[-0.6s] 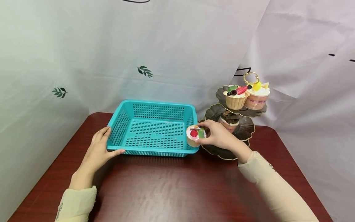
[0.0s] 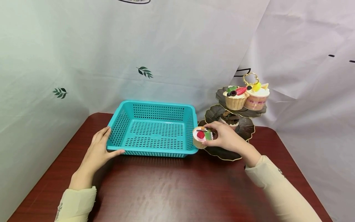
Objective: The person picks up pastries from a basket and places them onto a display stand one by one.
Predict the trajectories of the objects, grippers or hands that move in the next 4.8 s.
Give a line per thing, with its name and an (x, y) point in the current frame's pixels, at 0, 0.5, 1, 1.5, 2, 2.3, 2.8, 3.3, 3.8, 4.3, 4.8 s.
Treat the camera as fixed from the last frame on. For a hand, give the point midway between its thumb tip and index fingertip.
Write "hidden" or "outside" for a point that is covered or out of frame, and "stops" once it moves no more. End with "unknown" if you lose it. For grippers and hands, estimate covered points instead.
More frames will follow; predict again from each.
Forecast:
cupcake with red berry and green topping: (201, 138) (206, 138) (215, 137) (227, 137) (237, 134) (242, 133) (246, 130) (249, 126) (246, 124) (244, 123) (243, 123)
right hand: (202, 136) (207, 137) (216, 137) (229, 135) (239, 133) (246, 132) (250, 128) (254, 125) (250, 124) (245, 119) (242, 119)

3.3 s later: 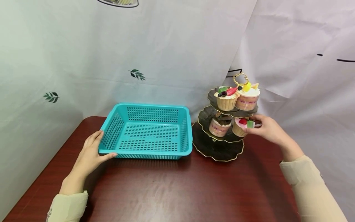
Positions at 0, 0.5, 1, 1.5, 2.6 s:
right hand: (246, 125) (242, 124) (237, 119) stops

